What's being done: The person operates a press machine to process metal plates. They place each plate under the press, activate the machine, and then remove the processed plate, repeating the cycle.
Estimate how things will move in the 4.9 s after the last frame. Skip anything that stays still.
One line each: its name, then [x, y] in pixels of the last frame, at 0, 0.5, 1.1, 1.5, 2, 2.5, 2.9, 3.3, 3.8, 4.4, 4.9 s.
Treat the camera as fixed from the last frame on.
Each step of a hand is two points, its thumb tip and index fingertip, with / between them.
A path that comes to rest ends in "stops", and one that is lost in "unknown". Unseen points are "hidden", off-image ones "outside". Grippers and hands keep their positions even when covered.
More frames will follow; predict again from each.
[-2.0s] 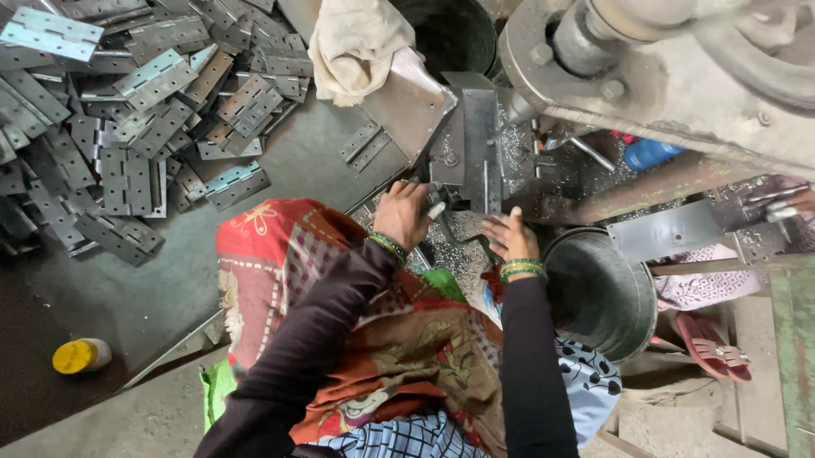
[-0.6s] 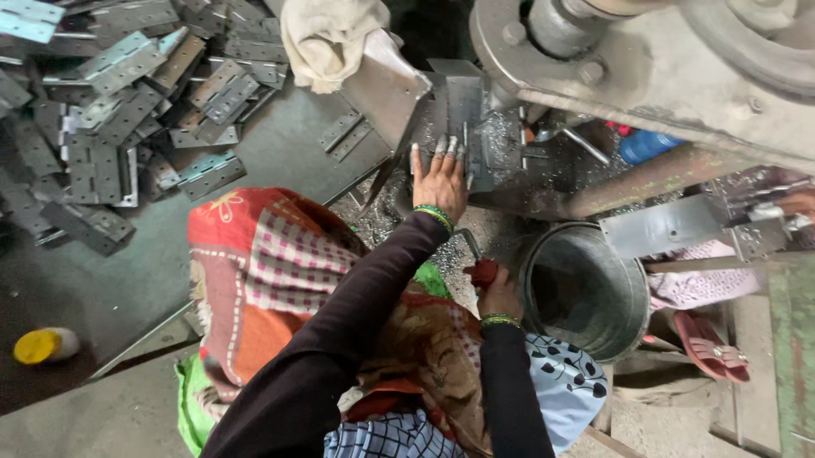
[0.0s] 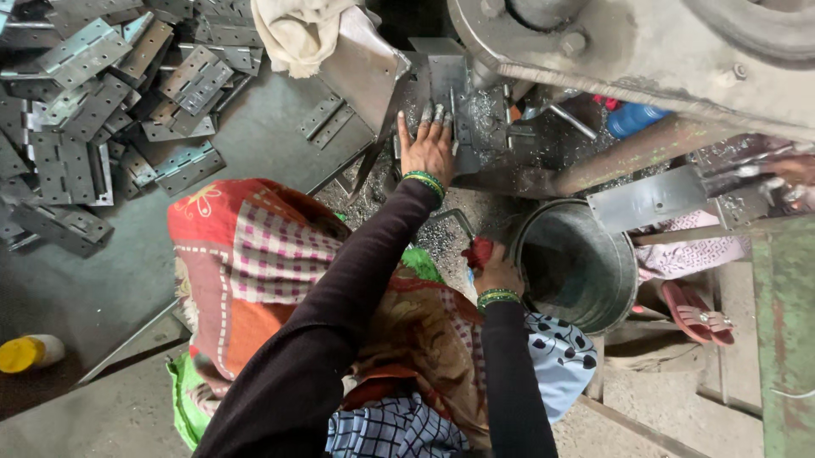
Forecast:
red cloth-wrapped lever handle: [480, 252] [479, 247] [477, 245] [485, 233] [485, 229] [481, 237] [468, 245] [469, 244] [479, 232] [476, 234] [469, 246]
steel hinge plate: [455, 130] [454, 124] [455, 118] [448, 116] [444, 115] [444, 110] [442, 98] [440, 87] [438, 81] [440, 127] [461, 142]
left hand: [446, 146]/[446, 119] [444, 143]/[444, 113] [445, 139]/[442, 108] [442, 141]/[438, 111] [436, 140]/[435, 113] [435, 134]/[433, 108] [431, 124]/[432, 97] [429, 107]/[431, 81] [426, 102]/[429, 80] [450, 163]/[429, 119] [444, 153]/[438, 123]
right hand: [471, 271]/[497, 247] [467, 254]/[496, 238] [464, 252]/[493, 240] [476, 248]/[504, 234] [478, 244]/[503, 228] [473, 254]/[496, 232] [457, 262]/[481, 240] [464, 253]/[487, 234] [470, 249]/[494, 228] [468, 250]/[492, 230] [461, 262]/[483, 235]

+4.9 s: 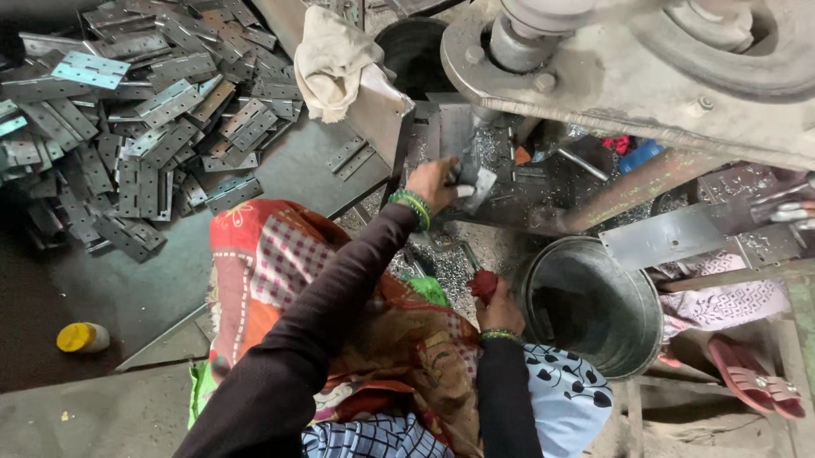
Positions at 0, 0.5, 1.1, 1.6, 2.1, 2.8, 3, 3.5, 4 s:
red cloth-wrapped lever handle: [484, 285] [484, 283] [487, 278] [488, 274] [496, 263] [482, 278] stops
steel hinge plate: [474, 184] [469, 171] [454, 161] [455, 162] [456, 153] [457, 150] [456, 147] [457, 139] [456, 124]
left hand: [458, 193]/[454, 168] [464, 198]/[466, 170] [463, 182]/[449, 151] [454, 191]/[447, 160] [447, 175]/[451, 154] [447, 173]/[448, 155] [447, 172]/[449, 154] [444, 163]/[448, 141] [449, 148]/[450, 129]
right hand: [476, 302]/[498, 275] [477, 298]/[499, 276] [475, 288]/[502, 270] [481, 285]/[507, 267] [487, 279]/[513, 262] [474, 293]/[502, 274] [479, 288]/[506, 266] [469, 293]/[498, 273] [476, 292]/[503, 265]

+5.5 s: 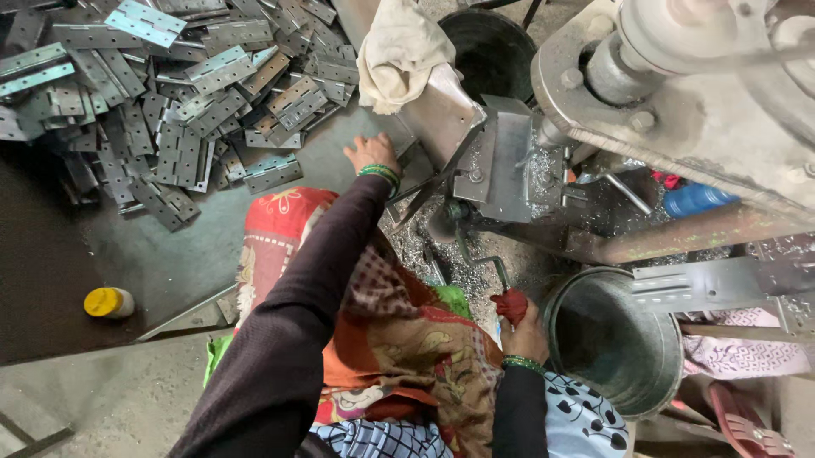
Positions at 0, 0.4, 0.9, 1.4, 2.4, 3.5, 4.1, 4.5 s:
red cloth-wrapped lever handle: [511, 305] [513, 308] [513, 307] [538, 289] [513, 306] stops
steel hinge plate: [397, 150] [418, 167] [508, 206] [509, 186] [512, 175] [515, 151] [510, 229] [531, 182]
left hand: [392, 165]/[382, 141] [418, 183]/[401, 176] [507, 218]/[490, 188] [519, 214]/[501, 177] [498, 195]/[502, 175] [511, 168]/[508, 150] [488, 238]/[500, 222] [534, 199]/[527, 182]
right hand: [501, 318]/[529, 296] [503, 323]/[531, 301] [504, 322]/[531, 303] [528, 307]/[558, 291] [504, 317]/[536, 301] [498, 323]/[525, 305] [502, 320]/[530, 305] [503, 321]/[529, 300]

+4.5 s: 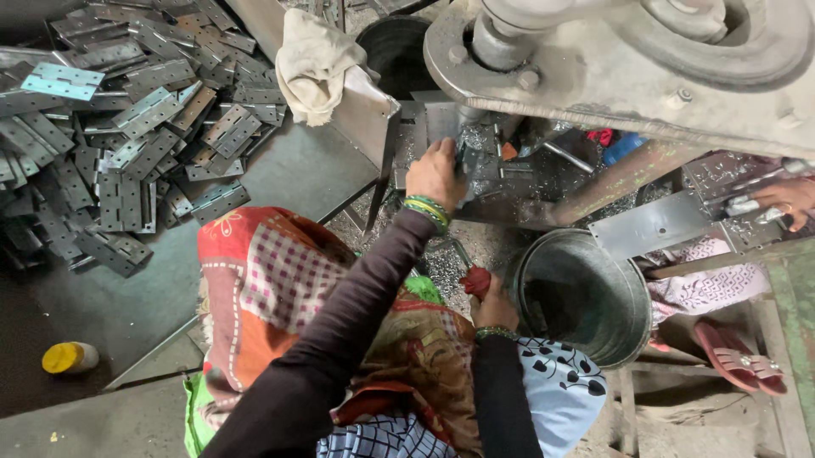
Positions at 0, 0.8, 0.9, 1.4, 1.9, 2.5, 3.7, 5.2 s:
red cloth-wrapped lever handle: [478, 281] [476, 281] [475, 282] [488, 286] [490, 261] stops
steel hinge plate: [460, 162] [446, 196] [415, 203] [390, 212] [350, 113] hidden hidden hidden
left hand: [465, 176]/[457, 162] [431, 217]/[436, 203] [411, 217]/[414, 202] [395, 228]/[393, 212] [365, 147]/[351, 119] [360, 57]/[356, 46] [360, 62]/[354, 32] [371, 305]/[338, 293]
right hand: [472, 299]/[492, 274] [472, 300]/[491, 274] [471, 301]/[493, 274] [473, 294]/[501, 280] [497, 276]/[498, 281] [476, 308]/[469, 291] [434, 286]/[442, 291] [461, 282]/[466, 292]

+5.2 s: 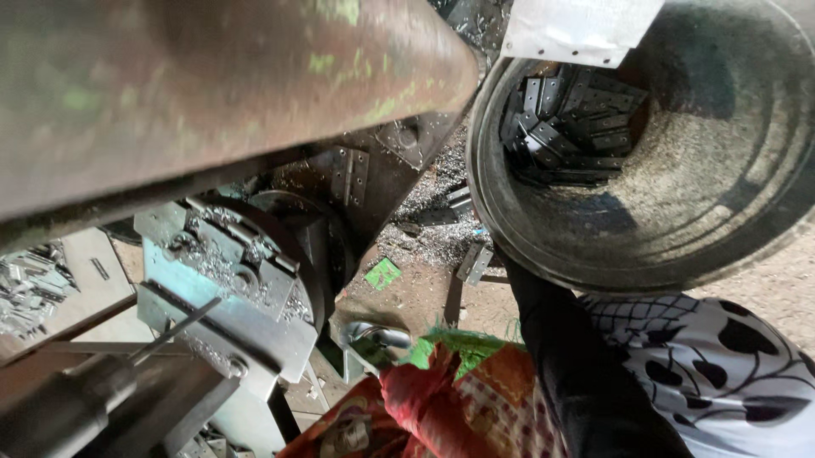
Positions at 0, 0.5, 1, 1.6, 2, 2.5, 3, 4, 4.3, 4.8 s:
steel hinge plate: hidden hidden hidden hidden hidden hidden outside [177, 432] [181, 451] [181, 444]
bunch of steel hinges: [458, 198] [458, 198] [427, 214] [441, 219] [445, 217] [434, 224] [511, 250] outside [238, 396] [193, 371]
left hand: [438, 366]/[407, 386] [460, 370]/[422, 396] [450, 372]/[421, 393] [437, 376]/[410, 389] [422, 371]/[396, 378] [115, 388]/[64, 415] outside [186, 438]/[175, 426] [185, 454]/[175, 447] [182, 449]/[168, 440]
right hand: [491, 195]/[509, 190] [492, 192]/[505, 188] [433, 209]/[420, 197] [444, 216]/[446, 222] [447, 216]/[460, 221] [446, 232]/[455, 229] [511, 284]/[518, 254] outside outside [458, 322]/[450, 294]

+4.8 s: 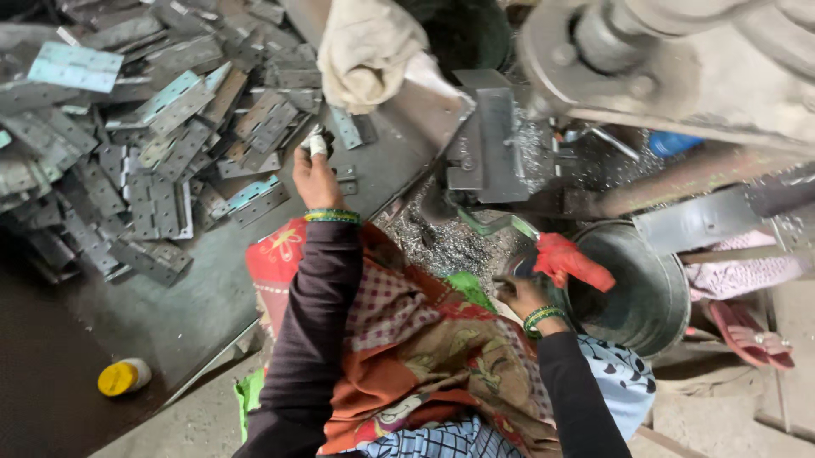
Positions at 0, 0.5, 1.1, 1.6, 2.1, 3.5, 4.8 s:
red cloth-wrapped lever handle: [572, 262] [572, 262] [572, 262] [572, 262] [572, 262] [572, 262] [529, 273]
steel hinge plate: [318, 140] hidden hidden hidden hidden [445, 154] [499, 169]
dull steel hinge: [424, 300] [424, 300] [424, 300] [424, 300] [423, 300] [501, 292] hidden
left hand: [317, 143]/[316, 128] [458, 75]/[444, 29] [420, 48]/[405, 37] [368, 40]/[353, 26] [421, 269]/[420, 277] [439, 213]/[444, 187] [492, 212]/[503, 176]
right hand: [494, 288]/[494, 276] [493, 295]/[491, 295] [473, 289]/[471, 293] [460, 293]/[459, 299] [438, 294]/[438, 300] [503, 311]/[517, 310] [522, 294]/[549, 260]

